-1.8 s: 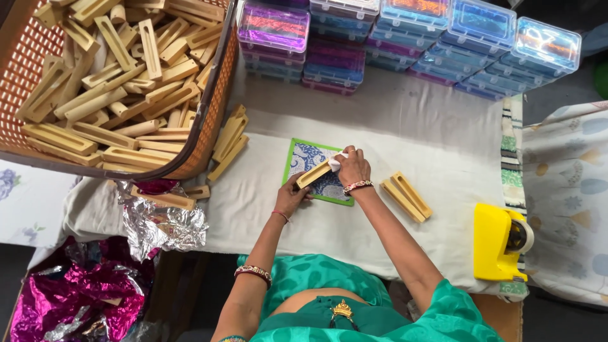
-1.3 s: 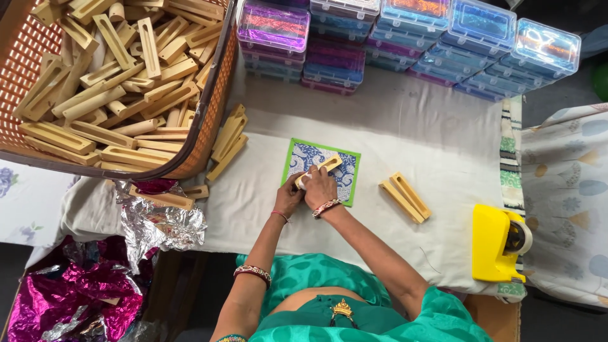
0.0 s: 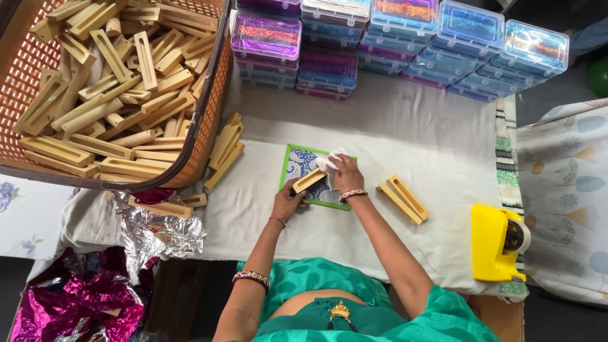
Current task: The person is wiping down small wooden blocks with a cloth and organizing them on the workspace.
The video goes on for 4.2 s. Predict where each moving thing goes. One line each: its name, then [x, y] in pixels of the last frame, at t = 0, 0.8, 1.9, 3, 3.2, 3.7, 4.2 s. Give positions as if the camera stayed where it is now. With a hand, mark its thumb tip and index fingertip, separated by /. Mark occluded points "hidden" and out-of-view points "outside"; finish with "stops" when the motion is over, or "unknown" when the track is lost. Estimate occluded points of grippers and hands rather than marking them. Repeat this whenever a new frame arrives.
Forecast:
white cloth: [330, 163] [323, 168] [344, 181] [325, 176] [323, 174] [326, 178] [304, 179]
left hand: [304, 193]/[301, 178] [294, 178]/[300, 184] [296, 180]/[292, 166] [320, 188]/[321, 155] [324, 188]/[315, 153] [312, 188]/[301, 165] [307, 188]/[311, 167]
right hand: [333, 169]/[328, 159] [324, 181]/[320, 164] [353, 181]/[359, 171] [331, 183]/[337, 169] [328, 181]/[329, 166] [325, 184]/[329, 174] [308, 189]/[313, 173]

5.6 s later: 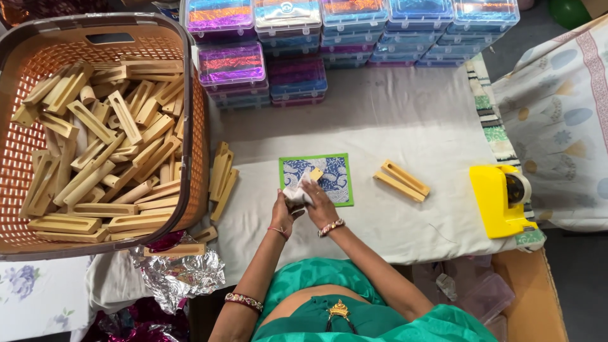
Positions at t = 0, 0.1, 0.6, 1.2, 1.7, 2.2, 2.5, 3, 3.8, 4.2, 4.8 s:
white cloth: [298, 193] [304, 184] [310, 184] [313, 185] [324, 185] [306, 182] [324, 173] [308, 174] [320, 173] [300, 182] [333, 186]
slotted wooden block: [307, 185] [302, 190] [303, 186] [307, 187] [308, 185] [310, 184] [311, 183] [306, 183] [306, 182] [297, 187] [287, 183]
left hand: [280, 190]/[296, 191] [289, 195]/[301, 198] [301, 195]/[285, 175] [299, 196]/[291, 173] [302, 194]/[283, 174] [300, 193]/[284, 168] [305, 193]/[300, 177] [314, 186]/[302, 160] [301, 184]/[291, 163] [294, 189]/[289, 179] [279, 191]/[269, 185]
right hand: [310, 204]/[301, 184] [315, 195]/[306, 177] [321, 190]/[315, 178] [317, 192]/[312, 184] [329, 188]/[321, 178] [313, 189]/[309, 177] [333, 176]/[328, 165] [313, 186]/[312, 171] [320, 171]/[323, 164] [298, 185]/[299, 177] [333, 196]/[332, 188]

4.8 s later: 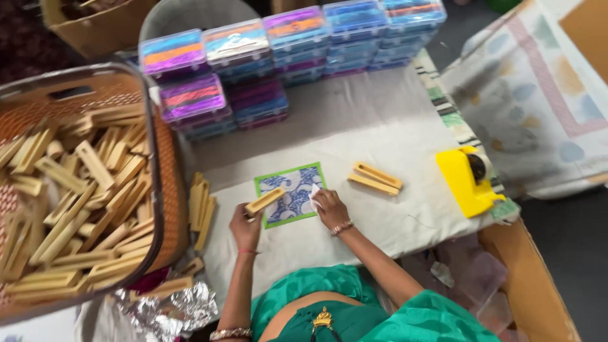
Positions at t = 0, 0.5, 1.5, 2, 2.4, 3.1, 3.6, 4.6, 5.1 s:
white cloth: [314, 197] [341, 215] [347, 211] [346, 208] [344, 205] [337, 209] [329, 187] [315, 190] [319, 192]
slotted wooden block: [265, 200] [349, 185] [387, 150] stops
slotted wooden block: [205, 224] [205, 224] [205, 224] [222, 214] [251, 205] [300, 191] [302, 194] [299, 204] [300, 204]
left hand: [262, 210]/[251, 205] [339, 192]/[332, 185] [277, 205]/[268, 193] [227, 234]/[210, 228] [251, 222]/[240, 213] [287, 211]/[279, 197] [293, 219]/[284, 207] [291, 224]/[285, 212] [292, 224]/[286, 212]
right hand: [316, 206]/[314, 199] [339, 223]/[337, 214] [344, 218]/[344, 210] [345, 214]/[344, 206] [343, 212]/[342, 204] [337, 216]/[335, 208] [331, 182]/[334, 175] [316, 197]/[313, 195] [327, 194]/[319, 191]

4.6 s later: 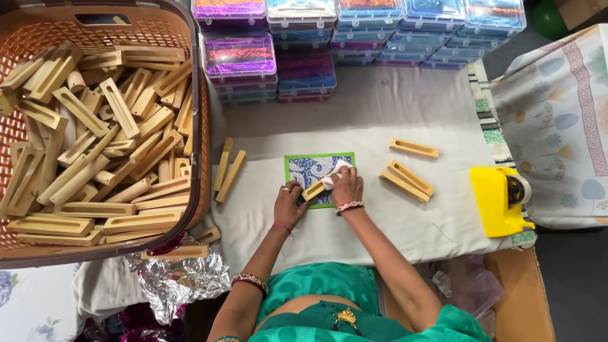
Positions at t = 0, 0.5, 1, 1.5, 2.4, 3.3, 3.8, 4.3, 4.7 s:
white cloth: [335, 174] [338, 176] [310, 189] [337, 168] [324, 184] [313, 193] [351, 163] [328, 179] [336, 164]
left hand: [307, 204]/[302, 191] [308, 204]/[303, 191] [306, 204]/[302, 187] [307, 204]/[303, 190] [305, 204]/[303, 190] [301, 206]/[302, 188] [316, 194]/[310, 186] [311, 198]/[314, 187] [310, 192]/[311, 189]
right hand: [335, 181]/[332, 178] [347, 179]/[338, 175] [315, 201]/[305, 191] [344, 180]/[337, 165] [325, 194]/[316, 187] [318, 209]/[307, 192] [361, 175]/[354, 157] [334, 195]/[323, 177] [346, 179]/[332, 161]

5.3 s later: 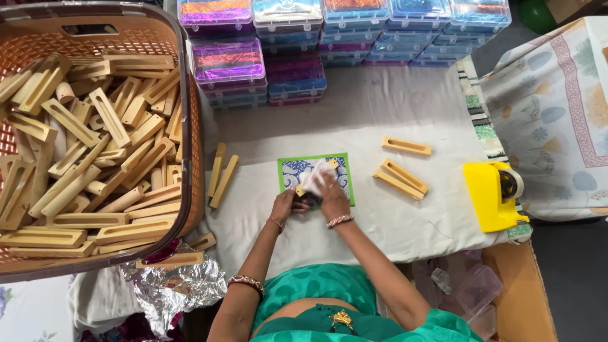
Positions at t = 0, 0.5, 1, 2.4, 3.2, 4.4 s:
white cloth: [317, 178] [304, 190] [320, 167] [329, 180] [320, 173] [333, 177]
slotted wooden block: [316, 178] [314, 176] [311, 181] [303, 180] [313, 181] [312, 185]
left hand: [292, 187]/[301, 195] [292, 188]/[299, 191] [295, 190]/[300, 197] [293, 184]/[287, 178] [322, 187]/[315, 170] [306, 193]/[296, 175]
right hand: [329, 193]/[315, 177] [314, 208]/[299, 195] [332, 183]/[318, 165] [321, 179]/[333, 172] [316, 177]/[322, 167] [336, 182]/[337, 170]

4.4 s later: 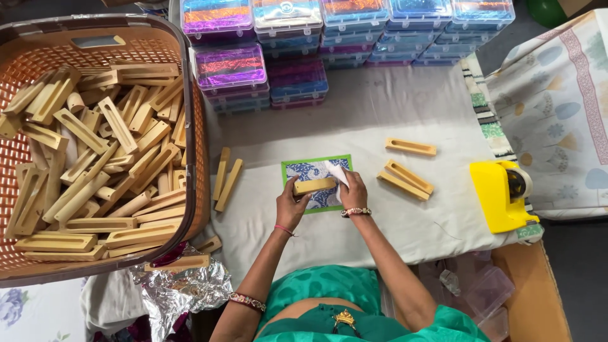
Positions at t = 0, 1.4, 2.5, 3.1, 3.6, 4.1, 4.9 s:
white cloth: [337, 177] [325, 175] [321, 179] [323, 182] [308, 189] [339, 167] [308, 194]
left hand: [309, 193]/[299, 176] [306, 195]/[305, 187] [312, 200]/[310, 183] [312, 201]/[311, 183] [305, 205]/[301, 198] [306, 194]/[307, 189] [306, 203]/[306, 192]
right hand: [341, 182]/[341, 171] [334, 191]/[328, 171] [336, 187]/[321, 181] [332, 192]/[321, 184] [316, 204]/[305, 190] [344, 171]/[341, 160] [313, 208]/[302, 192]

